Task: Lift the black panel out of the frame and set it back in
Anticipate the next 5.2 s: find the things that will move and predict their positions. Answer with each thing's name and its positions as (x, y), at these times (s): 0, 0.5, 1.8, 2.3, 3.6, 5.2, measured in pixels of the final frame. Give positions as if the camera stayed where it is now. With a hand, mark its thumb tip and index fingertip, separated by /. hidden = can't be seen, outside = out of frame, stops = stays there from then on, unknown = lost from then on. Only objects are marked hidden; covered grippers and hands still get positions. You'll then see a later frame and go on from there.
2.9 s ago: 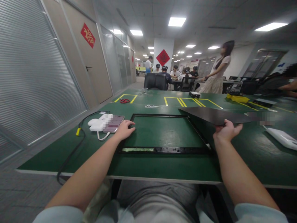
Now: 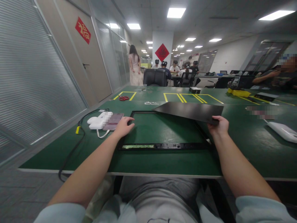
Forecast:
black flat panel: (193, 111) (173, 111) (159, 121) (161, 122) stops
left hand: (134, 124)/(135, 122) (125, 113)/(132, 114) (128, 118)/(131, 113) (132, 120)/(134, 116) stops
right hand: (211, 117)/(216, 115) (212, 116)/(207, 111) (199, 122)/(198, 120) (201, 123)/(200, 120) (199, 124)/(198, 122) (199, 125)/(196, 124)

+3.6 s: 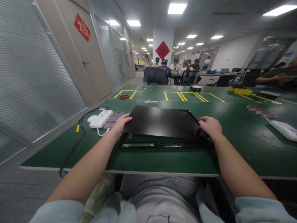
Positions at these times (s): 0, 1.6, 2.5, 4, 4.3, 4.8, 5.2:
left hand: (134, 119)/(134, 114) (133, 120)/(133, 115) (134, 122)/(132, 119) (131, 125)/(133, 119) (128, 126)/(132, 118) (130, 121)/(129, 115) (131, 119)/(128, 113)

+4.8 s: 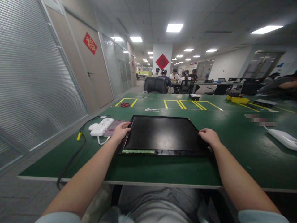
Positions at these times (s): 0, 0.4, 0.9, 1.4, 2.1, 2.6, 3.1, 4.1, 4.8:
black flat panel: (162, 133) (162, 131) (162, 130) (162, 129) (163, 127) (163, 125) (168, 123) (210, 119) (215, 121)
left hand: (131, 129)/(130, 124) (132, 127)/(129, 122) (135, 124)/(133, 121) (136, 127)/(136, 123) (136, 126)/(135, 117) (132, 123)/(133, 116) (131, 120)/(135, 119) (139, 134)/(141, 132) (139, 135)/(141, 133)
right hand: (200, 134)/(198, 134) (200, 134)/(198, 134) (200, 134)/(198, 134) (199, 134)/(198, 134) (196, 129)/(195, 128) unknown

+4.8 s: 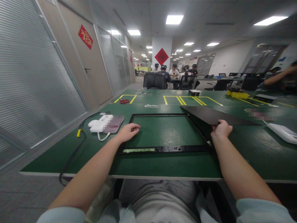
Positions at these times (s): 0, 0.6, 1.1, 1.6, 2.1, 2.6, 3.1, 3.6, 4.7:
black flat panel: (215, 116) (212, 117) (212, 117) (211, 117) (211, 116) (204, 112) (187, 108) (171, 108) (170, 109)
left hand: (139, 130)/(141, 129) (139, 130)/(141, 129) (139, 131)/(141, 129) (138, 131)/(141, 129) (139, 131)/(141, 129) (138, 129)/(140, 127) (134, 122)/(133, 116) (135, 121)/(130, 113) (137, 122)/(131, 117)
right hand: (218, 121)/(226, 120) (211, 122)/(216, 122) (211, 123)/(215, 122) (211, 123)/(215, 122) (211, 123)/(215, 122) (211, 118)/(216, 118) (207, 117)/(209, 115) (201, 119)/(200, 116) (199, 122)/(201, 117)

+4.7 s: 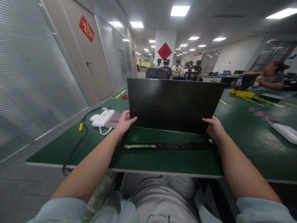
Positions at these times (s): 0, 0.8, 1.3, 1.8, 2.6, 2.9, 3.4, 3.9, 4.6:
black flat panel: (172, 105) (174, 106) (170, 108) (168, 117) (167, 120) stops
left hand: (138, 118)/(133, 113) (134, 112)/(135, 111) (130, 110)/(130, 116) (134, 111)/(133, 118) (135, 116)/(134, 115) (136, 117)/(134, 116) (137, 117)/(134, 117) (137, 120)/(134, 118) (136, 121)/(133, 114)
right hand: (201, 119)/(204, 115) (204, 124)/(206, 117) (205, 124)/(204, 118) (202, 125)/(201, 118) (198, 124)/(197, 120) (193, 124)/(195, 119) (192, 125)/(195, 119) stops

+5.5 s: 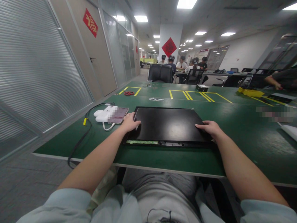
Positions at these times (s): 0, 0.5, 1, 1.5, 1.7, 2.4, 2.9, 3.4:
left hand: (140, 123)/(138, 116) (139, 123)/(138, 117) (137, 120)/(137, 115) (133, 120)/(138, 116) (131, 122)/(137, 116) (135, 117)/(131, 109) (136, 113)/(129, 107) (136, 111)/(138, 111)

